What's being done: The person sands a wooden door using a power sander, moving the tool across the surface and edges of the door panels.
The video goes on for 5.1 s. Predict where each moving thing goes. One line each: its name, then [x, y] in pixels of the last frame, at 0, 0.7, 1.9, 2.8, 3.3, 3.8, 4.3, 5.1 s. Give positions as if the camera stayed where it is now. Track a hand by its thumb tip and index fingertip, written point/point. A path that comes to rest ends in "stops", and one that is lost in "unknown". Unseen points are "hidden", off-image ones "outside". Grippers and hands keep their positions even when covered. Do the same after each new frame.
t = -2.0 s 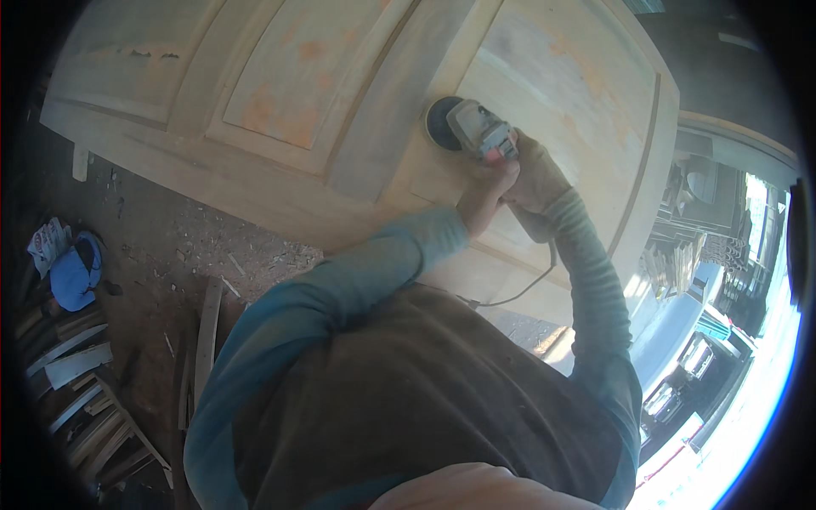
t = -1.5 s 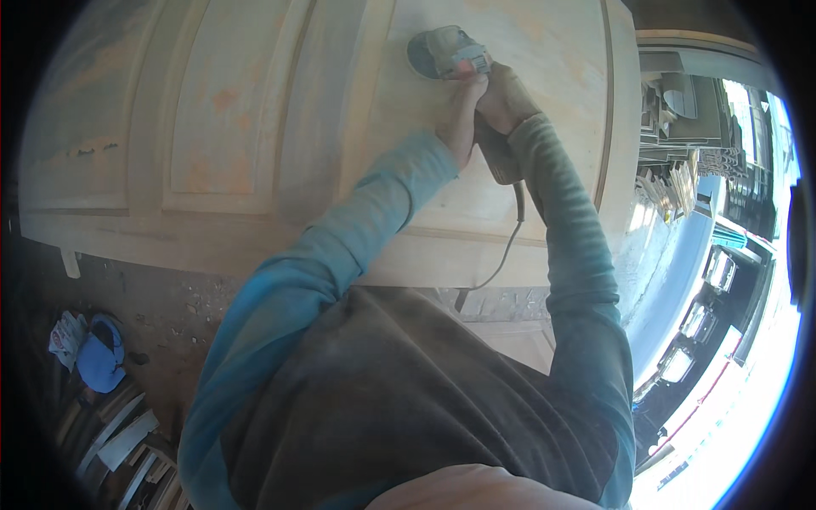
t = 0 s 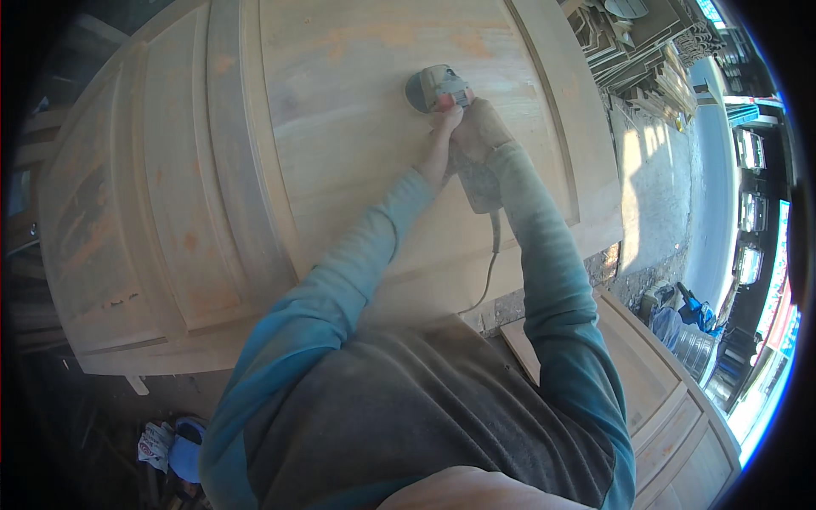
grey and red corded power sander: [453, 102] [443, 111] [369, 117] [523, 102] [407, 121] [546, 143] [327, 198] [535, 165]
left hand: [457, 109]/[467, 106] [448, 114]/[463, 113] [370, 120]/[388, 107] [526, 105]/[529, 120] [401, 131]/[422, 121] [552, 149]/[549, 161] [327, 207]/[353, 184] [536, 176]/[538, 177]
right hand: [438, 112]/[445, 110] [432, 124]/[445, 124] [373, 131]/[393, 118] [506, 109]/[514, 118] [393, 145]/[423, 139] [532, 148]/[536, 153] [328, 221]/[358, 196] [515, 177]/[520, 173]

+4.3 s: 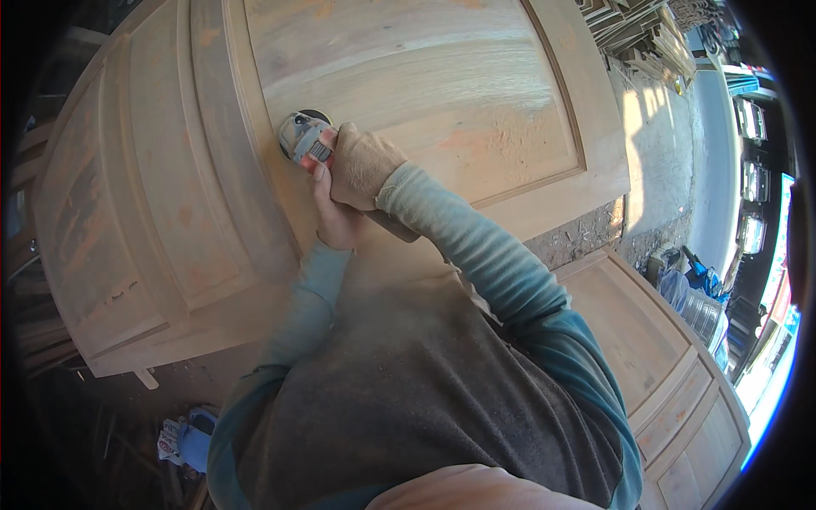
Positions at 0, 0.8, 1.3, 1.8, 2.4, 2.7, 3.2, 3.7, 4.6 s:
grey and red corded power sander: [320, 152] [535, 108] [313, 167] [511, 138] [476, 131] [422, 169] [427, 176] [487, 166] [475, 142]
left hand: [320, 159]/[347, 136] [537, 117]/[538, 122] [308, 179]/[327, 153] [513, 152]/[518, 147] [482, 150]/[489, 142] [434, 177]/[453, 161] [440, 180]/[462, 166] [497, 182]/[501, 164] [504, 149]/[504, 131]
right hand: [322, 174]/[352, 148] [516, 120]/[520, 118] [311, 191]/[341, 165] [499, 152]/[503, 136] [462, 147]/[461, 140] [419, 187]/[429, 163] [420, 191]/[425, 163] [471, 184]/[475, 165] [475, 155]/[470, 138]

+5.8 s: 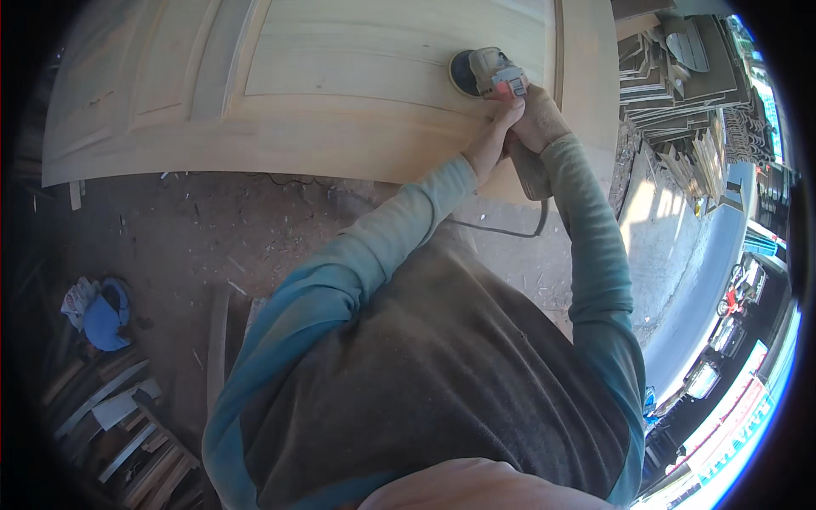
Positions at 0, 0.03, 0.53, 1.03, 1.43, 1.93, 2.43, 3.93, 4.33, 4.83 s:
grey and red corded power sander: [510, 87] [520, 77] [526, 105] [554, 104] [572, 92] [573, 132] [578, 72] outside [445, 49] [414, 69]
left hand: [518, 99]/[522, 98] [526, 96]/[529, 97] [543, 108]/[553, 112] [567, 128]/[571, 129] [584, 109]/[587, 108] [586, 149]/[588, 146] [588, 91]/[589, 93] outside [461, 56]/[473, 52] [430, 59]/[441, 49]
right hand: [492, 94]/[491, 93] [500, 90]/[499, 93] [519, 117]/[519, 100] [538, 131]/[539, 114] [558, 114]/[558, 102] [554, 157]/[555, 133] [563, 96]/[563, 84] outside [443, 66]/[453, 54] [419, 75]/[435, 58]

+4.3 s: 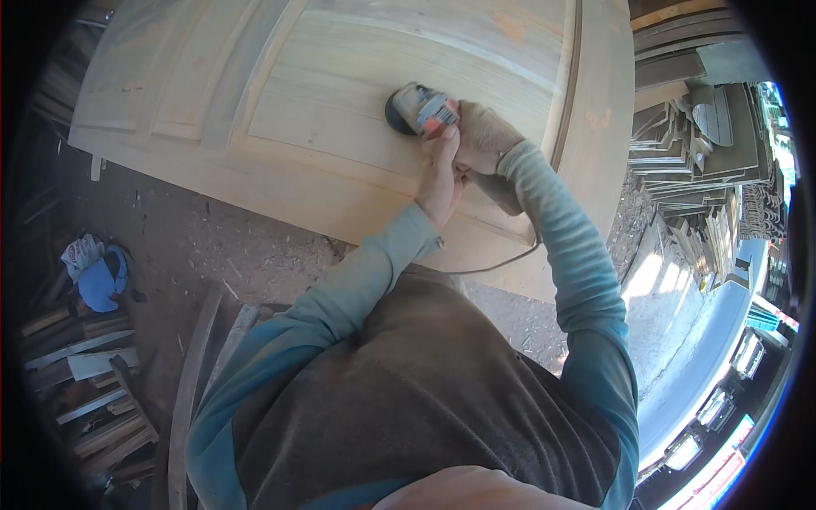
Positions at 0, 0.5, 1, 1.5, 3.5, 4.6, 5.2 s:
grey and red corded power sander: [439, 119] [403, 137] [376, 85] [381, 19] outside outside outside
left hand: [448, 130]/[469, 123] [416, 131]/[435, 118] [381, 88]/[400, 107] [384, 31]/[407, 39] [204, 30]/[190, 27] stops
right hand: [434, 136]/[450, 121] [406, 145]/[429, 125] [374, 112]/[387, 84] [356, 40]/[370, 33] outside outside outside/[476, 14]

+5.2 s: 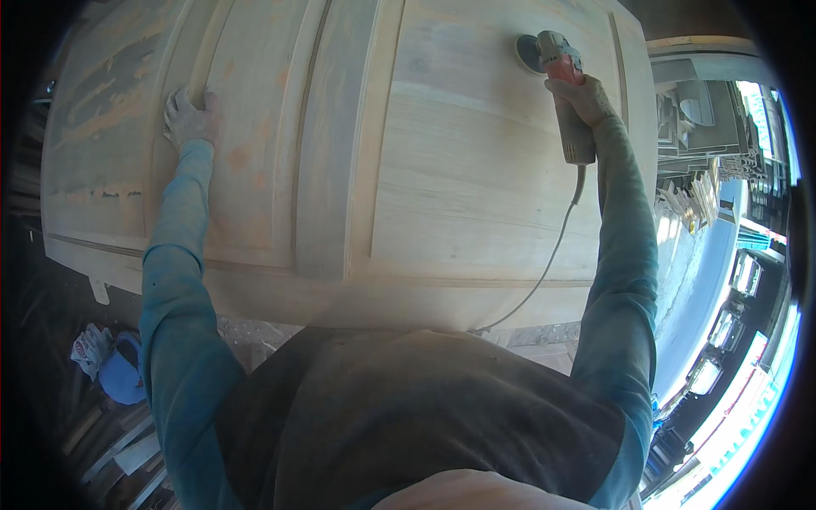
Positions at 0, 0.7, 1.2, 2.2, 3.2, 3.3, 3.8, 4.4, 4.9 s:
grey and red corded power sander: [565, 74] [564, 64] [583, 61] [557, 26] outside outside [564, 6] outside [530, 15]
right hand: [548, 78]/[558, 86] [550, 80]/[562, 78] [565, 76]/[571, 77] [545, 40]/[552, 39] [508, 9]/[516, 4] [532, 8]/[539, 5] [549, 15]/[558, 12] [506, 16]/[517, 18] [518, 34]/[527, 33]

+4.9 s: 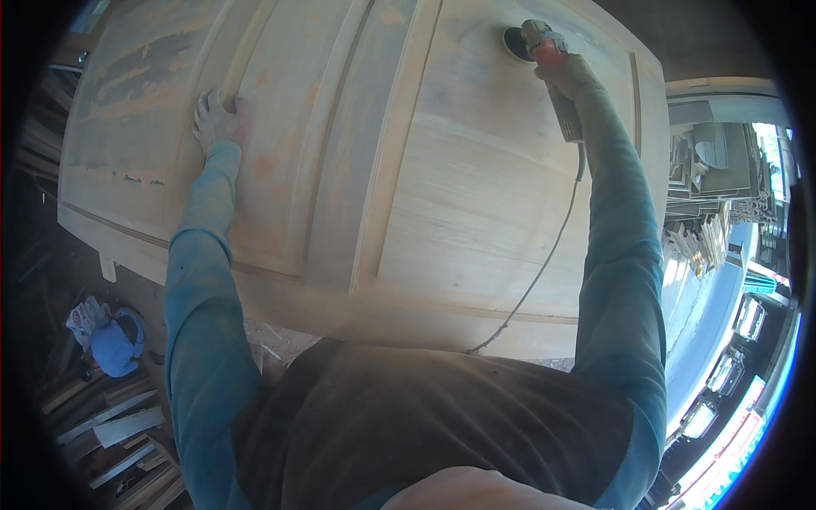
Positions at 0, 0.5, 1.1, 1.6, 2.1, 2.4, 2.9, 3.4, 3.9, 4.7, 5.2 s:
grey and red corded power sander: [549, 54] [493, 77] [524, 82] [625, 145] [585, 113] [593, 110] [530, 119] [623, 151] [619, 162] [629, 190] [566, 181]
right hand: [536, 73]/[545, 71] [487, 102]/[498, 86] [511, 106]/[525, 97] [608, 155]/[615, 159] [570, 129]/[580, 127] [577, 122]/[586, 124] [518, 141]/[534, 132] [608, 162]/[614, 162] [605, 173]/[615, 172] [611, 202]/[617, 203] [553, 199]/[574, 186]

